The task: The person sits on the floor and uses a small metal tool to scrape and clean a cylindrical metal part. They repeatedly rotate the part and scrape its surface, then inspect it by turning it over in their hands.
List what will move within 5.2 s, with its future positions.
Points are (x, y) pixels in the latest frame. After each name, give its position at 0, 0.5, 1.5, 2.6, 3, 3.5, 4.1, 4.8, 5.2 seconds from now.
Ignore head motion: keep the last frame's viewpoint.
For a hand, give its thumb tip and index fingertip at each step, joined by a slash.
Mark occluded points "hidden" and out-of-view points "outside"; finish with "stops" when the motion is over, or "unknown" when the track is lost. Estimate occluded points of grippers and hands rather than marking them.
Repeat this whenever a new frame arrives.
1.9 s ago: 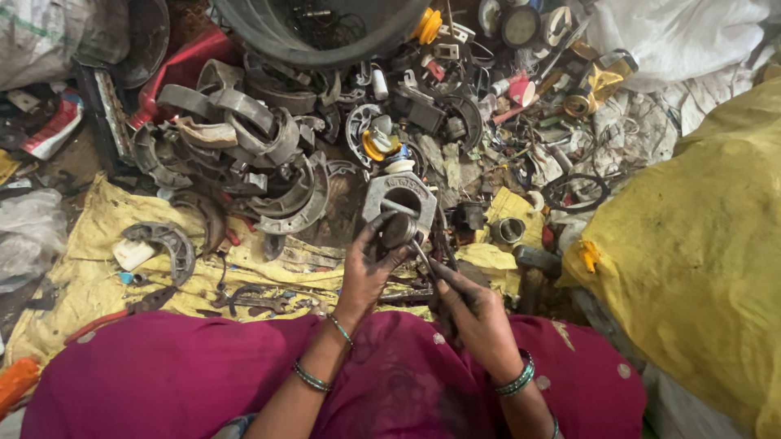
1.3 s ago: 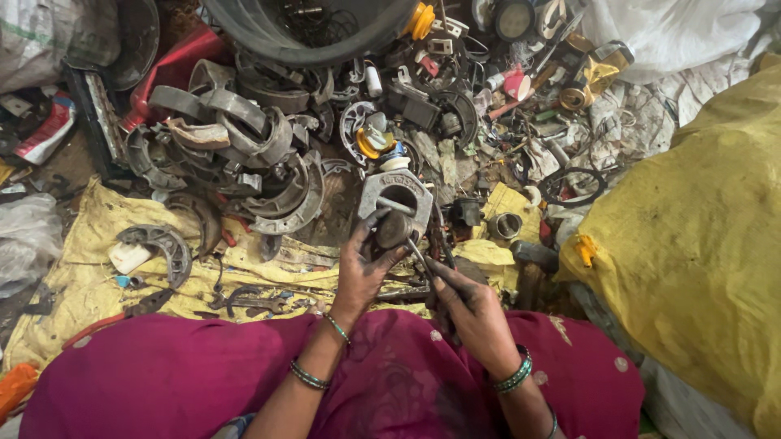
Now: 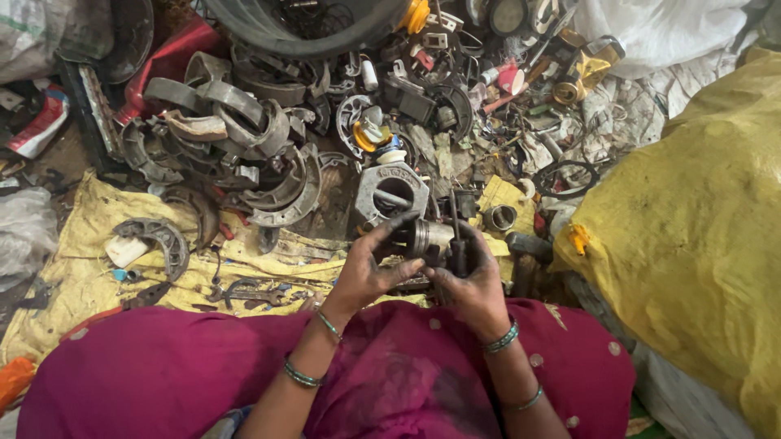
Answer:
cylindrical metal piston: (428, 240) (434, 252) (435, 258) (437, 260) (440, 261) (442, 258) (441, 251) (369, 230) (361, 236)
black-handled screwdriver: (458, 240) (455, 269) (455, 240) (468, 242) (464, 243) (471, 241) (477, 239) (418, 252) (404, 266)
left hand: (420, 267)/(416, 217) (428, 285)/(422, 232) (428, 287)/(420, 235) (428, 291)/(428, 231) (433, 298)/(424, 234) (438, 289)/(424, 238) (442, 282)/(424, 225) (347, 217)/(364, 212) (344, 217)/(358, 207)
right hand: (426, 269)/(448, 221) (460, 256)/(441, 244) (451, 274)/(449, 233) (446, 276)/(451, 233) (458, 272)/(452, 237) (460, 252)/(457, 242) (463, 252)/(463, 239) (424, 270)/(421, 241) (412, 285)/(412, 257)

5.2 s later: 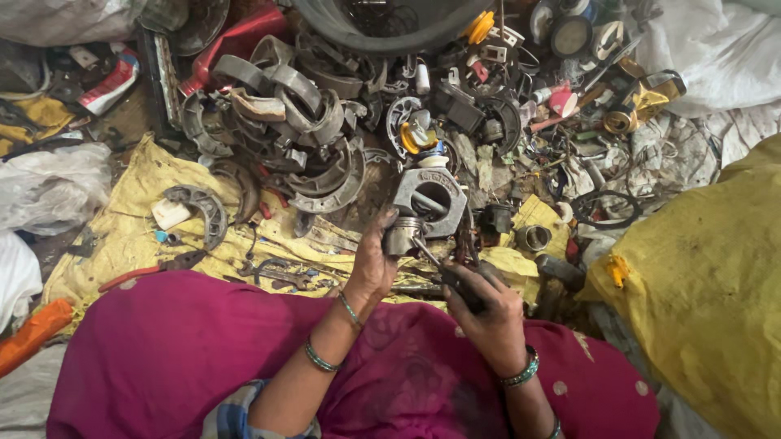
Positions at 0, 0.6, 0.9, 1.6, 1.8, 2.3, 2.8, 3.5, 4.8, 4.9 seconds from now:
cylindrical metal piston: (402, 235) (402, 238) (422, 250) (441, 234) (438, 237) (426, 228) (430, 233) (431, 240) (436, 233) (435, 231)
black-handled screwdriver: (444, 271) (446, 269) (475, 254) (461, 270) (476, 259) (458, 272) (472, 266) (480, 267) (479, 272) (473, 277)
left hand: (388, 214)/(403, 207) (402, 218)/(409, 220) (423, 231)/(428, 232) (430, 235)/(433, 210) (442, 252)/(438, 215) (437, 253)/(422, 216) (443, 257)/(428, 216) (447, 269)/(433, 221) (445, 258)/(428, 210) (444, 257)/(433, 209)
right hand: (449, 291)/(453, 263) (448, 283)/(455, 261) (478, 269)/(479, 248) (467, 279)/(460, 261) (481, 271)/(474, 254) (472, 290)/(462, 270) (480, 281)/(472, 263) (481, 279)/(479, 259) (486, 283)/(477, 265) (481, 288)/(473, 270)

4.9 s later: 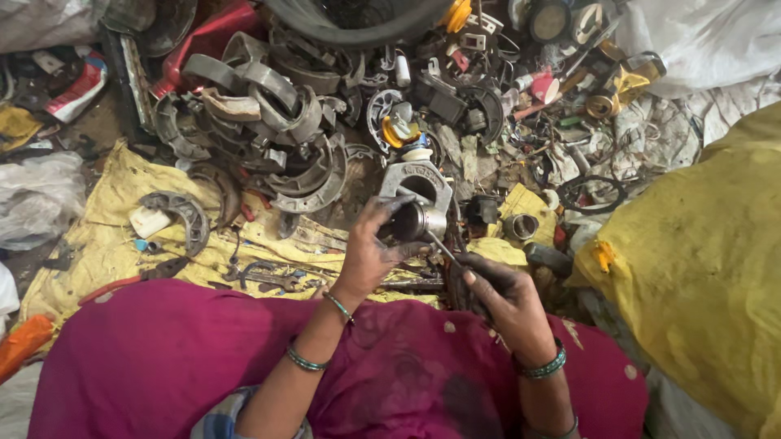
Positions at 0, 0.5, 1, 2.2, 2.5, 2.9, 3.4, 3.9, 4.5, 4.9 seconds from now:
cylindrical metal piston: (419, 222) (431, 234) (454, 251) (464, 260) (460, 261) (458, 262) (461, 260) (462, 268) (461, 258) (466, 256)
black-handled screwdriver: (459, 266) (467, 255) (491, 251) (491, 252) (486, 253) (485, 256) (504, 259) (504, 261) (496, 258) (501, 255)
left hand: (430, 248)/(416, 199) (439, 258)/(428, 206) (452, 282)/(448, 232) (455, 291)/(452, 236) (457, 284)/(441, 244) (450, 272)/(442, 238) (450, 295)/(454, 232) (449, 303)/(448, 243) (458, 292)/(451, 230) (449, 276)/(448, 238)
right hand: (468, 277)/(460, 259) (472, 266)/(466, 249) (485, 276)/(472, 237) (490, 254)/(476, 260) (486, 252)/(472, 258) (478, 259)/(468, 256) (478, 276)/(471, 237) (480, 283)/(473, 246) (488, 257)/(475, 256) (487, 264)/(476, 242)

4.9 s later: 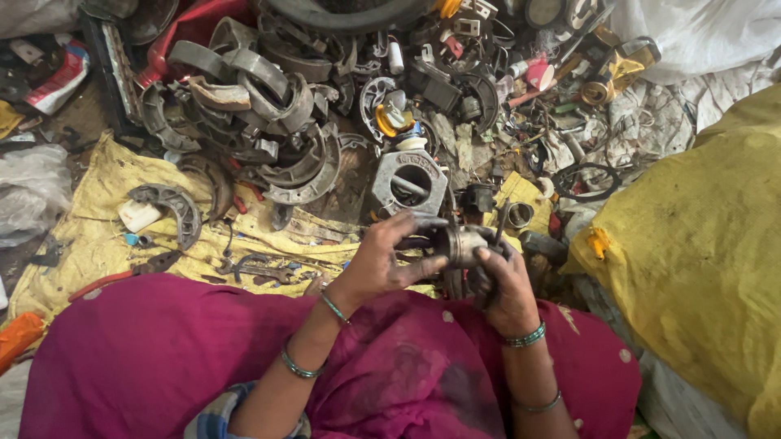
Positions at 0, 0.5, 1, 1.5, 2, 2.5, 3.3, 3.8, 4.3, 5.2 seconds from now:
cylindrical metal piston: (460, 245) (450, 250) (449, 235) (424, 215) (421, 216) (425, 227) (416, 221) (428, 228) (424, 225) (415, 228)
black-handled screwdriver: (495, 244) (494, 246) (487, 246) (445, 257) (445, 254) (453, 249) (449, 255) (463, 246) (450, 245) (456, 253)
left hand: (443, 266)/(442, 227) (434, 251)/(428, 230) (447, 260)/(439, 218) (428, 242)/(413, 193) (423, 241)/(408, 193) (415, 253)/(419, 206) (409, 246)/(411, 199) (427, 250)/(419, 205) (429, 247)/(420, 199) (418, 250)/(414, 207)
right hand: (481, 253)/(469, 231) (462, 264)/(461, 227) (469, 253)/(469, 224) (450, 268)/(446, 245) (448, 268)/(441, 248) (456, 260)/(457, 235) (452, 271)/(451, 248) (463, 257)/(466, 232) (462, 267)/(455, 236) (464, 267)/(459, 244)

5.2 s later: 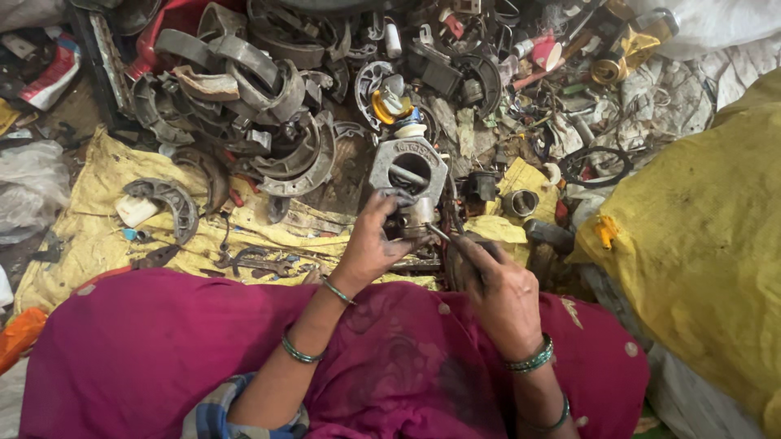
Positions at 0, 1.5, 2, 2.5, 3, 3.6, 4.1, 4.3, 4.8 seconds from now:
cylindrical metal piston: (415, 219) (407, 211) (407, 217) (413, 224) (408, 219) (420, 225) (437, 233) (454, 234) (450, 255)
black-handled screwdriver: (456, 245) (456, 244) (452, 245) (435, 255) (452, 242) (454, 247) (467, 240) (476, 237) (476, 245)
left hand: (417, 242)/(413, 199) (415, 231)/(400, 194) (409, 238)/(405, 187) (413, 242)/(410, 189) (413, 240)/(403, 199) (424, 245)/(415, 203) (449, 253)/(433, 196) (445, 272)/(465, 224) (450, 285)/(454, 229)
right hand: (465, 260)/(459, 236) (460, 256)/(461, 236) (455, 254)/(457, 236) (437, 263)/(435, 245) (455, 256)/(457, 237) (452, 256)/(452, 238) (467, 247)/(453, 226) (479, 245)/(463, 234) (470, 247)/(457, 241)

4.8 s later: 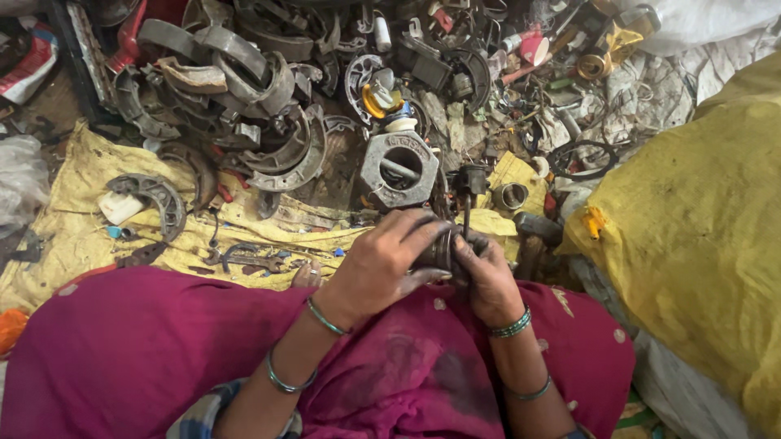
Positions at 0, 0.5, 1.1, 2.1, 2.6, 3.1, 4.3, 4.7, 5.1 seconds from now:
cylindrical metal piston: (439, 249) (426, 229) (418, 233) (428, 228) (432, 237) (427, 251) (404, 214) (377, 199) (390, 211)
black-handled screwdriver: (465, 239) (461, 238) (457, 238) (458, 240) (470, 247) (458, 254) (465, 234) hidden hidden
left hand: (439, 278)/(443, 222) (426, 223)/(416, 212) (409, 223)/(413, 213) (417, 231)/(423, 209) (422, 263)/(422, 213) (412, 275)/(410, 212) (409, 237)/(401, 201) (388, 208)/(388, 194) (380, 193)/(389, 199)
right hand: (459, 241)/(446, 235) (439, 247)/(437, 243) (438, 248)/(435, 235) (422, 251)/(436, 216) (424, 267)/(440, 213) (431, 274)/(436, 226) (468, 216)/(461, 209) (448, 216)/(468, 187) (383, 233)/(405, 187)

